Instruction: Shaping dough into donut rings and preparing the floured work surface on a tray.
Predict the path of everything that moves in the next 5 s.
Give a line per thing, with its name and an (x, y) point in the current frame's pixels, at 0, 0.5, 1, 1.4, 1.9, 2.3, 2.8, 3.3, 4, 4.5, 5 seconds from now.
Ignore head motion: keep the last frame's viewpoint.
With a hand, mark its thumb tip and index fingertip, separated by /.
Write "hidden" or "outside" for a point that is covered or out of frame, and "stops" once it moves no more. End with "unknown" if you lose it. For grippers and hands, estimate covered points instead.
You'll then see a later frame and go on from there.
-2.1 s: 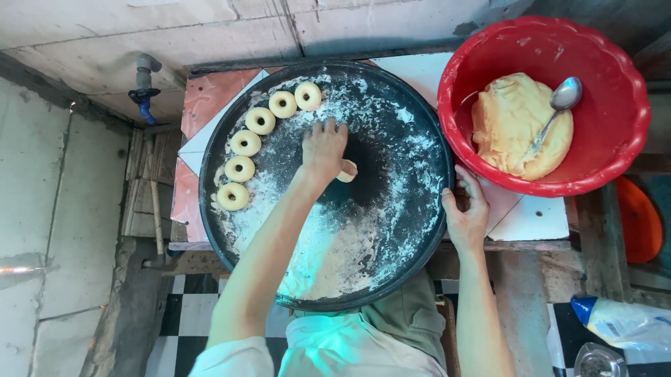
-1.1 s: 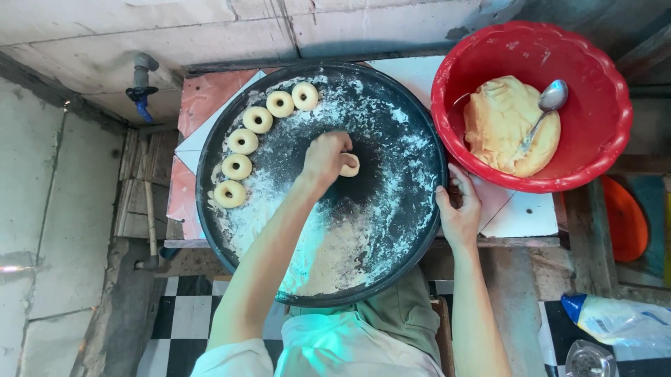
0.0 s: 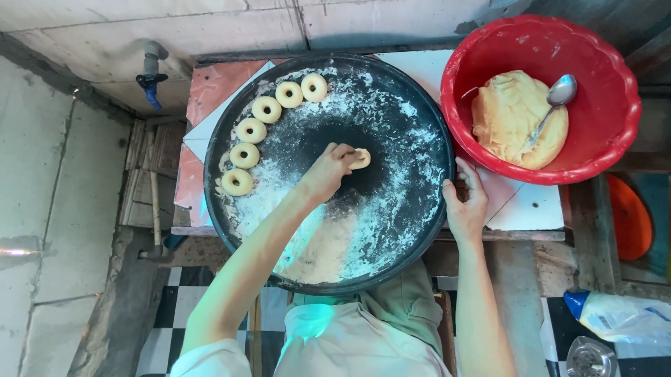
small piece of pale dough: (360, 158) (370, 154) (353, 147) (380, 177) (372, 173) (397, 161) (391, 161) (391, 196) hidden hidden hidden
left hand: (352, 169)/(356, 160) (373, 152)/(364, 138) (347, 139)/(336, 132) (375, 173)/(368, 178) (334, 169)/(356, 157) (327, 167)/(362, 163) (356, 173)/(346, 152) (337, 174)/(346, 168) (313, 150)/(328, 115) (317, 164)/(305, 119) (200, 184)/(197, 181)
right hand: (447, 181)/(459, 157) (446, 182)/(458, 158) (448, 183)/(458, 167) (382, 158)/(363, 161) (393, 159)/(372, 142) (416, 139)/(401, 126) (404, 153)/(394, 133) (412, 174)/(403, 158) (337, 175)/(345, 128) (333, 187)/(328, 161) (304, 182)/(300, 154)

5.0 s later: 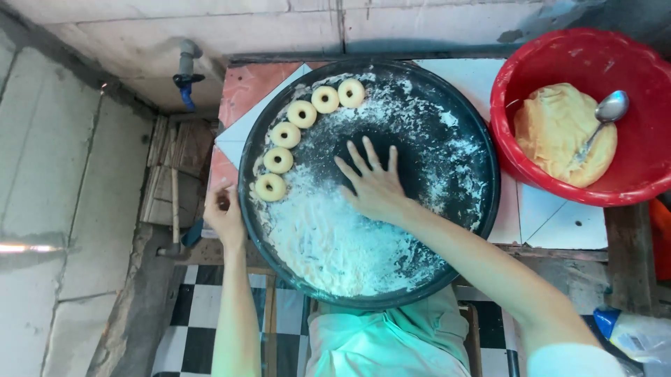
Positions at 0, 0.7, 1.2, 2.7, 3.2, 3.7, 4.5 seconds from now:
left hand: (233, 185)/(230, 183) (238, 187)/(237, 186) (248, 190)/(234, 173) stops
right hand: (341, 190)/(336, 161) (324, 148)/(327, 121) (317, 164)/(321, 138) (358, 184)/(349, 158) (370, 171)/(372, 146) (365, 149)/(373, 126) (335, 174)/(326, 142)

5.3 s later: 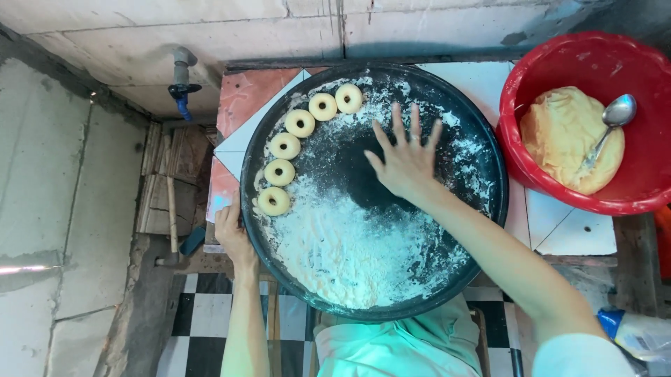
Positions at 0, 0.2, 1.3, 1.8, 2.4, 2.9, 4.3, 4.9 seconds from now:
left hand: (249, 206)/(236, 190) (251, 205)/(237, 189) (250, 204)/(239, 191) (249, 205)/(237, 192) (251, 204)/(238, 191) (251, 205)/(237, 190) (253, 205)/(238, 191) (233, 202)/(230, 195)
right hand: (368, 153)/(376, 125) (358, 200)/(336, 172) (367, 190)/(355, 163) (383, 184)/(374, 153) (380, 185)/(387, 154) (391, 160)/(399, 129) (347, 197)/(344, 166) (493, 207)/(481, 186)

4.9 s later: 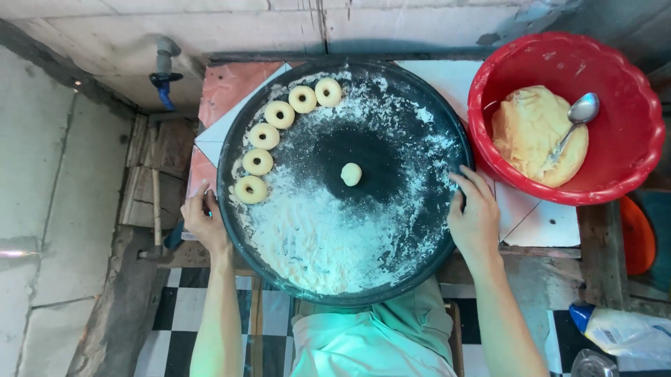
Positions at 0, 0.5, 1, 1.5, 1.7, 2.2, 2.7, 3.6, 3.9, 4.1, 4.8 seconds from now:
small piece of pale dough: (351, 174) (351, 174) hidden hidden hidden hidden (351, 191) hidden hidden hidden hidden
left hand: (209, 189)/(206, 182) (336, 162)/(319, 134) (378, 163)/(348, 121) (383, 156)/(348, 117) (422, 200)/(399, 150) (407, 198)/(378, 150) (386, 200)/(356, 149) (387, 152)/(378, 113) (371, 202)/(379, 159) (405, 153)/(394, 119) (377, 147)/(352, 103)
right hand: (458, 194)/(448, 174) (453, 197)/(478, 169) (458, 182)/(465, 163) stops

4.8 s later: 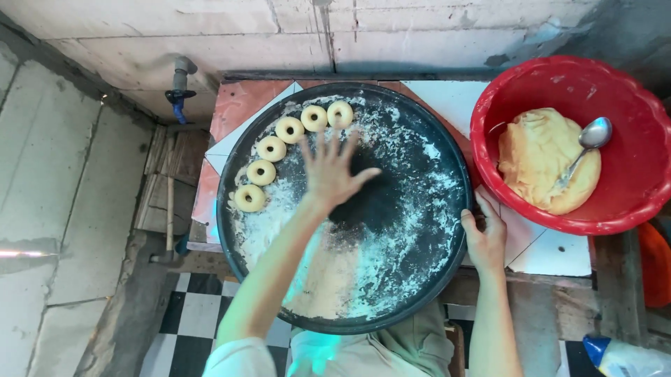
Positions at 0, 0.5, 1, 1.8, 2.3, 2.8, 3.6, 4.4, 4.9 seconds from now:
left hand: (383, 170)/(360, 126) (429, 180)/(413, 135) (427, 231)/(426, 184) (430, 166)/(417, 133) (440, 195)/(427, 154) (411, 220)/(406, 180) (437, 193)/(426, 151) (393, 164)/(365, 121) (440, 197)/(423, 153)

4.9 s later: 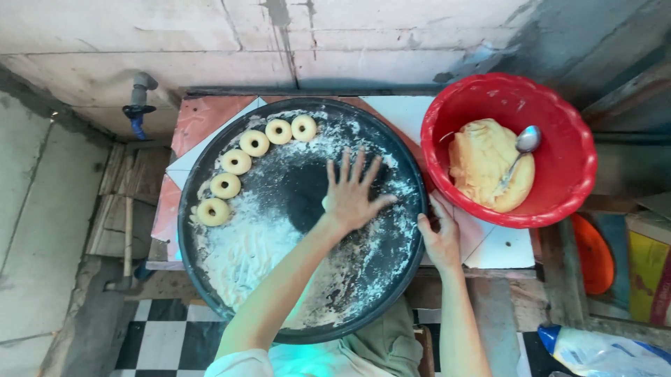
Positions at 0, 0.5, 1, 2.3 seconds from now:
small piece of pale dough: (326, 202) (324, 210) (322, 218) hidden
left hand: (399, 197)/(381, 158) (385, 236)/(362, 192) (348, 217)/(331, 179) (357, 237)/(342, 191)
right hand: (420, 214)/(428, 190) (418, 215)/(426, 191) (425, 229)/(435, 204) (423, 231)/(436, 203)

